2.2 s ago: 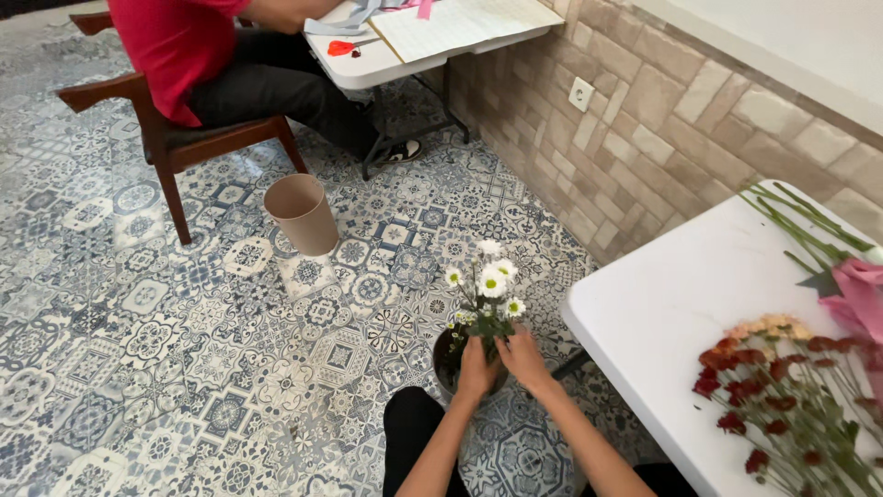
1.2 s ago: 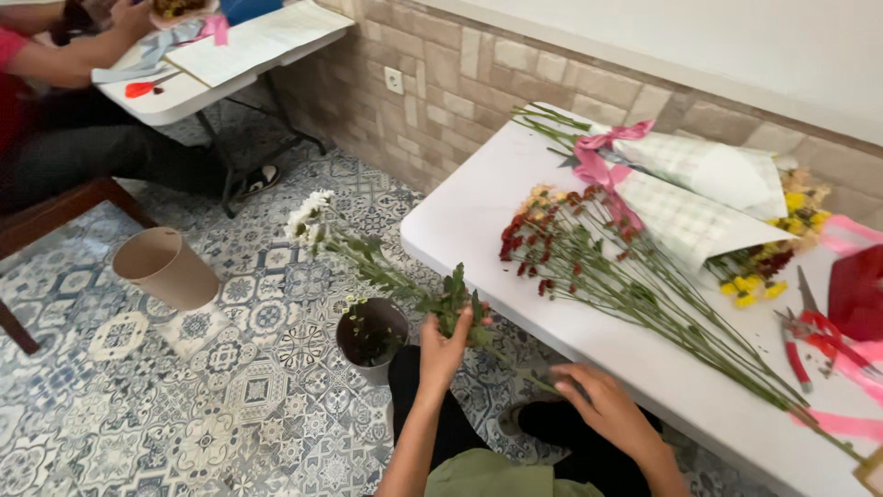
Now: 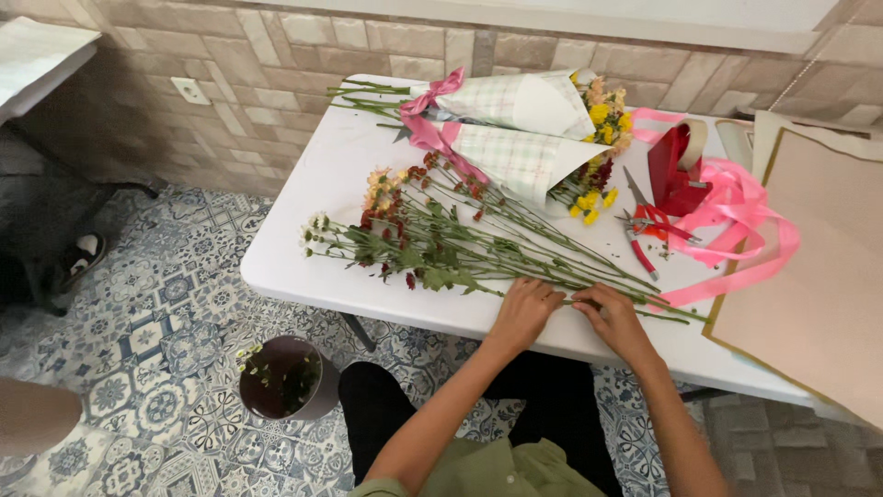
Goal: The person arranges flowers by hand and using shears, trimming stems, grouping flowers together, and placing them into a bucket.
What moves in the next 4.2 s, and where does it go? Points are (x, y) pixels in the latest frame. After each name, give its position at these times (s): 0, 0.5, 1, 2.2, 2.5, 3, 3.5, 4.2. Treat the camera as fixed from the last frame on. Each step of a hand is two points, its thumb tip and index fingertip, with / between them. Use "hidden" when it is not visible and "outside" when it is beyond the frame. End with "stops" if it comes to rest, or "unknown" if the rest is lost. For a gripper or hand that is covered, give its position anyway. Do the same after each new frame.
red-handled pruning shears: (643, 237) (643, 237) (644, 230) (709, 290) (698, 341) (694, 341) (692, 335) (703, 326)
left hand: (561, 302)/(561, 299) (561, 284)/(563, 287) (564, 275)/(579, 268) (566, 290)/(571, 290) (568, 282)/(572, 285) (570, 282)/(572, 285) (567, 279)/(571, 283) (566, 288)/(570, 275)
right hand: (574, 302)/(569, 296) (627, 273)/(656, 219) (631, 262)/(659, 216) (690, 311)/(711, 280) (690, 344)/(691, 328) (682, 342)/(687, 325) (682, 339)/(687, 323) (685, 342)/(716, 322)

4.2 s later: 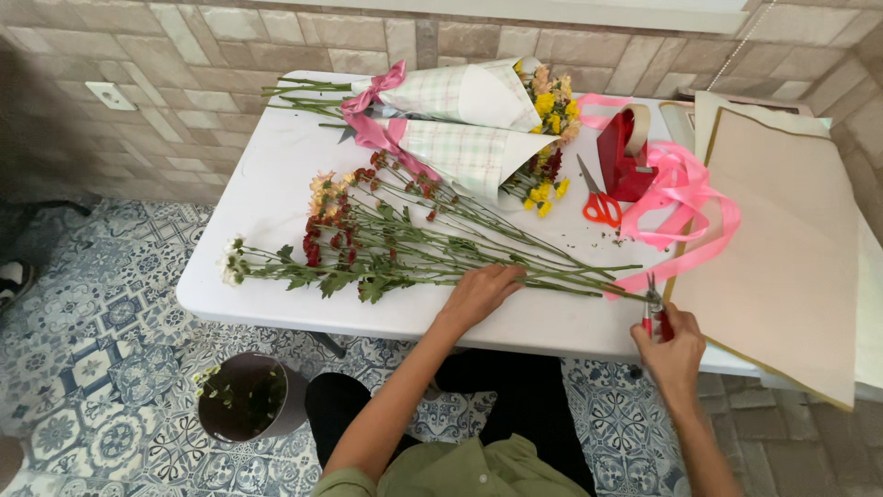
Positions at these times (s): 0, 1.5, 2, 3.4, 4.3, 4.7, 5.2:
leafy white chrysanthemum stem: (403, 279) (405, 274) (403, 275) (402, 266) (405, 264) (404, 264) (436, 229)
red-handled pruning shears: (654, 311) (564, 294) (570, 290) (565, 299) (596, 249) (587, 249) (586, 250)
left hand: (520, 286)/(524, 272) (518, 280)/(514, 272) (516, 277)/(516, 273) (516, 272)/(512, 276) (517, 275)/(512, 278) (528, 279)/(521, 287) (560, 273)/(554, 283)
right hand: (638, 329)/(665, 306) (571, 302)/(568, 274) (573, 302)/(582, 273) (563, 302)/(562, 274) (584, 267)/(609, 234) (570, 263)/(592, 234) (568, 256)/(591, 231)

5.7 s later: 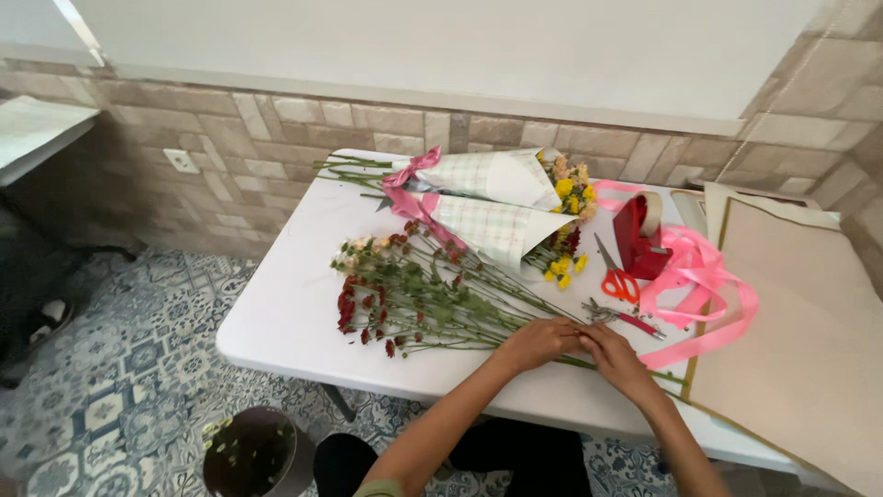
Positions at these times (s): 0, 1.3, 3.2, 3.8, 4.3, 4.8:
leafy white chrysanthemum stem: (462, 304) (425, 300) hidden hidden hidden hidden
small white daisy sprig: (228, 440) (228, 440) (235, 454) (225, 448) (184, 390) (217, 354)
left hand: (581, 345)/(572, 344) (398, 346)/(403, 338) (236, 456)/(236, 451) (218, 443)/(213, 445) (176, 396)/(170, 399) (206, 368)/(204, 363)
right hand: (581, 336)/(567, 328) (404, 356)/(402, 349) (242, 472)/(247, 463) (257, 462)/(246, 448) (201, 407)/(193, 398) (242, 383)/(237, 374)

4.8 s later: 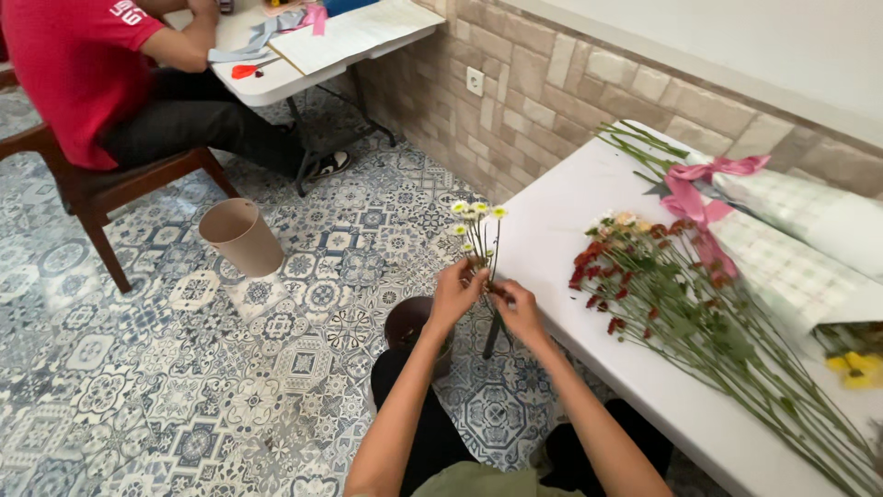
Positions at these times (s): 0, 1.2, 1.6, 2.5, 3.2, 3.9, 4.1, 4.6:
small white daisy sprig: (483, 260) (707, 320) (704, 323) (694, 322) (683, 321) hidden hidden hidden
bunch of red and peach flowers: (697, 324) (697, 324) (697, 324) (691, 329) (684, 327) (677, 324) (675, 326) (665, 331)
left hand: (486, 267)/(482, 263) (706, 317)/(698, 325) (738, 368)/(743, 360) (744, 380)/(753, 372) (747, 386)/(747, 375) (741, 378)/(749, 378) (742, 377)/(742, 377) (735, 369)/(734, 372)
right hand: (489, 293)/(489, 284) (777, 368)/(772, 355) (761, 370)/(757, 357) (798, 394)/(797, 388) (812, 373)/(819, 365) (786, 370)/(791, 356) (759, 388)/(777, 359) (772, 395)/(774, 373)

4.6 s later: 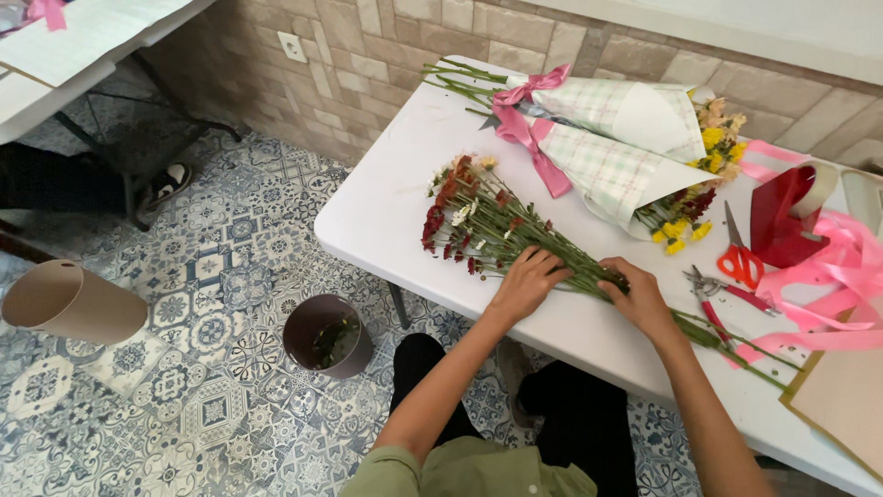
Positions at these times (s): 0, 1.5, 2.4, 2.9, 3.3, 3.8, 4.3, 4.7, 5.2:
bunch of red and peach flowers: (531, 248) (548, 249) (547, 254) (547, 254) (548, 254) (543, 255) (560, 266) (555, 259) (559, 258)
left hand: (564, 272)/(566, 274) (569, 275)/(586, 253) (566, 295)/(586, 260) (563, 298)/(585, 262) (567, 294)/(585, 260) (565, 303)/(583, 270) (598, 322)/(614, 285) (581, 268)/(573, 257) (534, 215)/(534, 200)
right hand: (598, 282)/(596, 263) (662, 332)/(664, 307) (666, 347)/(668, 326) (665, 353)/(666, 340) (652, 337)/(660, 322) (598, 317)/(607, 289) (627, 334)/(632, 310) (613, 319)/(624, 285) (607, 320)/(621, 282)

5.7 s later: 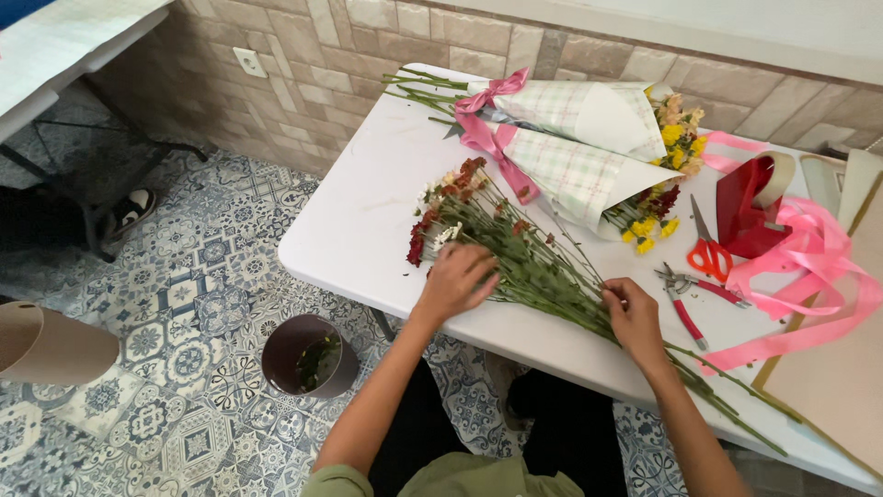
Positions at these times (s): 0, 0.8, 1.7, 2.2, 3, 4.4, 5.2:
left hand: (501, 276)/(497, 262) (514, 294)/(513, 280) (582, 326)/(590, 290) (606, 344)/(616, 300) (595, 342)/(581, 295) (605, 336)/(585, 297) (604, 335)/(585, 297)
right hand: (605, 291)/(603, 286) (592, 297)/(591, 287) (651, 275)/(656, 264) (779, 221)/(781, 220) (763, 214)/(776, 226) (799, 225)/(791, 227) (791, 270)/(800, 263)

